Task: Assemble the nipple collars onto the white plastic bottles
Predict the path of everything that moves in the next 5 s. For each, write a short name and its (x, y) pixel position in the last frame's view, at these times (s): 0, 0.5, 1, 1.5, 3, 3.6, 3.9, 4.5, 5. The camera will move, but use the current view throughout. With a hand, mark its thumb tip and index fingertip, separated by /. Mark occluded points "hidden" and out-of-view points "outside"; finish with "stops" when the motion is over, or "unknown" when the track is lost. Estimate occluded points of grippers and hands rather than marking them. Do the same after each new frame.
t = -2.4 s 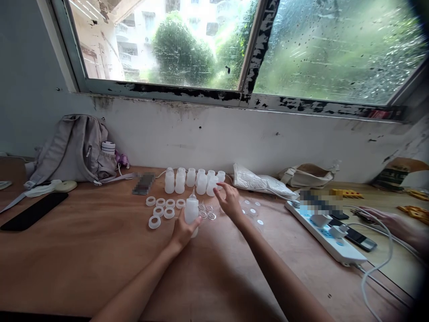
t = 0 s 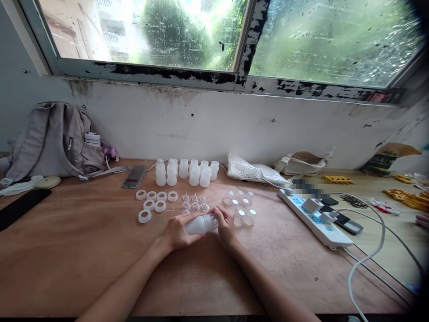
white plastic bottle with nipple: (197, 225) (199, 230) (202, 235) (200, 231) (184, 174) stops
clear bottle cap: (212, 223) (214, 228) (215, 230) (213, 227) (184, 162) stops
white collar ring: (160, 206) (160, 206) (160, 206) (160, 206) hidden hidden (163, 206) (179, 208) (190, 208)
left hand: (203, 238)/(204, 214) (206, 243)/(206, 219) (208, 244)/(207, 220) (206, 239)/(205, 218) (170, 206)/(167, 197) (168, 206)/(164, 198) (167, 207)/(166, 201) (182, 210)/(183, 209) (190, 214)/(190, 207)
right hand: (215, 209)/(211, 217) (218, 214)/(211, 222) (218, 216)/(211, 224) (216, 213)/(212, 221) (184, 166)/(186, 161) (185, 166)/(186, 159) (192, 200)/(190, 199) (194, 210)/(195, 205) (192, 212)/(193, 204)

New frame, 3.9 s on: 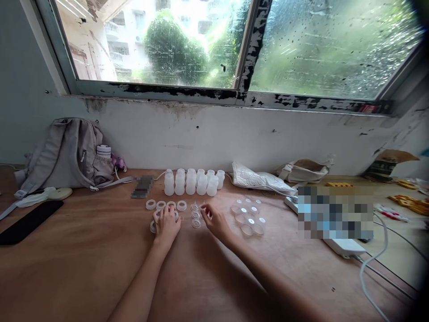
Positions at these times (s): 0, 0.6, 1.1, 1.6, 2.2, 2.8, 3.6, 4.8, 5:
white collar ring: (174, 216) (191, 217) (203, 218) (204, 220) stops
left hand: (178, 217)/(177, 211) (194, 219)/(194, 218) (202, 223)/(201, 216) (200, 220)/(202, 217) (201, 220)/(202, 220) (200, 222)/(199, 221) (200, 223)/(200, 219) stops
right hand: (203, 210)/(200, 208) (206, 220)/(206, 214) (204, 221)/(204, 213) (207, 219)/(206, 214) (203, 220)/(203, 219) (203, 221)/(201, 223) (203, 224)/(200, 220) stops

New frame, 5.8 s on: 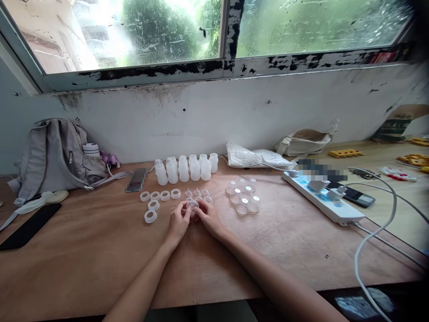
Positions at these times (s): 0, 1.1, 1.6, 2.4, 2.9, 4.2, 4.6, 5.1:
white collar ring: (192, 207) (193, 210) (194, 210) (192, 210) (193, 209) (183, 211) (174, 203) (174, 203)
clear silicone nipple: (192, 206) (193, 209) (194, 209) (192, 209) (193, 208) (183, 208) (173, 199) (174, 199)
left hand: (191, 207)/(191, 204) (191, 209)/(195, 203) (190, 209)/(194, 202) (190, 210)/(192, 207) (192, 211)/(194, 205) (184, 207)/(187, 204) (173, 201)/(175, 196) (174, 199)/(177, 197)
right hand: (194, 208)/(191, 204) (195, 205)/(197, 208) (194, 207)/(196, 208) (194, 207)/(196, 210) (197, 210)/(196, 208) (193, 201)/(195, 205) (179, 148)/(177, 148) (176, 158)/(175, 160)

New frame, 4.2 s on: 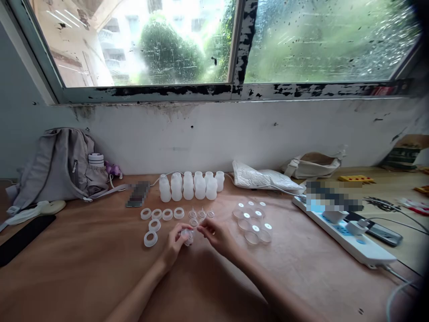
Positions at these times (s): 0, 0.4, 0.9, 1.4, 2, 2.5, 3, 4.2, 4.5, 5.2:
white collar ring: (188, 236) (178, 225) (178, 225) (178, 225) (179, 224) (181, 226) (191, 215) (194, 218) (195, 222) (195, 225)
clear silicone nipple: (188, 233) (178, 220) (178, 221) (178, 220) (179, 221) (180, 223) (190, 215) (191, 216) (191, 219) (190, 221)
white plastic bottle: hidden hidden hidden hidden (191, 162) (214, 233) (211, 227) (210, 228) (210, 235) (213, 244)
left hand: (189, 232)/(193, 228) (177, 223)/(179, 217) (178, 221)/(181, 218) (178, 220)/(180, 217) (180, 222)/(179, 217) (181, 223)/(179, 220) (186, 214)/(189, 213) (193, 218)/(194, 212) (196, 221)/(198, 215) (195, 221)/(197, 216)
right hand: (200, 225)/(202, 229) (186, 164)/(184, 164) (182, 173)/(180, 175) (182, 176)/(179, 177) (199, 161)/(197, 160) (218, 228)/(220, 216) (208, 236)/(211, 217) (208, 237)/(210, 227) (208, 238)/(208, 231) (210, 234)/(203, 241)

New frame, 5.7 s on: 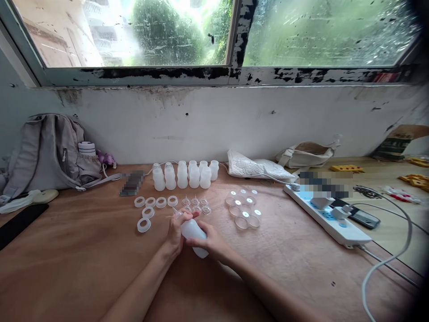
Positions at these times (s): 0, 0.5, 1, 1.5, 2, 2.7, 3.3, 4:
white collar ring: (182, 219) (185, 216) (183, 221) (190, 203) (194, 206) (211, 220) (211, 227) (214, 229)
clear silicone nipple: (177, 212) (180, 211) (178, 214) (190, 195) (196, 198) (216, 217) (216, 224) (220, 226)
white plastic bottle: (195, 237) (196, 228) (194, 241) (191, 223) (190, 225) (198, 232) (197, 235) (198, 238)
clear bottle cap: (243, 221) (243, 221) (243, 221) (243, 221) (232, 219) (217, 217) (218, 223) (220, 226)
left hand: (191, 216)/(190, 218) (191, 211)/(192, 207) (191, 216)/(190, 216) (190, 208)/(198, 210) (192, 211)/(197, 215) (208, 228)/(203, 219) (205, 227)/(208, 222) (206, 227)/(212, 224)
right hand: (190, 240)/(190, 232) (191, 238)/(191, 220) (187, 240)/(187, 237) (211, 217)/(209, 220) (235, 211)/(237, 208) (218, 205)/(226, 217) (216, 209)/(228, 222) (220, 213)/(217, 228)

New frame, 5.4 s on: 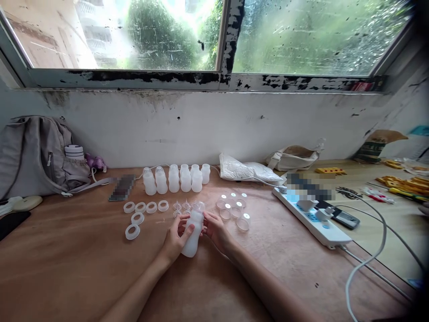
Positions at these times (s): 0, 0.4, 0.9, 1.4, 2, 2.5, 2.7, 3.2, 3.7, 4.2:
white collar ring: (196, 217) (190, 212) (193, 212) (198, 211) (200, 213) (177, 158) (157, 112) (161, 165) stops
clear silicone nipple: (198, 209) (190, 204) (193, 206) hidden hidden hidden hidden hidden hidden hidden
white plastic bottle: (192, 238) (192, 232) (193, 226) (197, 225) (199, 219) (188, 173) (162, 128) (162, 171) stops
clear bottle cap: (198, 209) (190, 205) (193, 207) (198, 205) (200, 209) (173, 154) (154, 106) (161, 160) stops
left hand: (193, 225)/(191, 218) (192, 223)/(189, 212) (192, 227)/(186, 207) (206, 212)/(204, 197) (200, 217)/(203, 210) (183, 167)/(180, 157) (164, 123)/(162, 113) (162, 166)/(165, 160) (167, 166)/(167, 160) (163, 198)/(168, 192)
right hand: (204, 212)/(198, 215) (208, 211)/(201, 205) (208, 211)/(202, 208) (206, 212)/(202, 209) (209, 207)/(204, 208) (210, 207)/(205, 208) (210, 206)/(205, 207) (209, 205)/(205, 207) (208, 204)/(205, 208) (203, 216)/(200, 210)

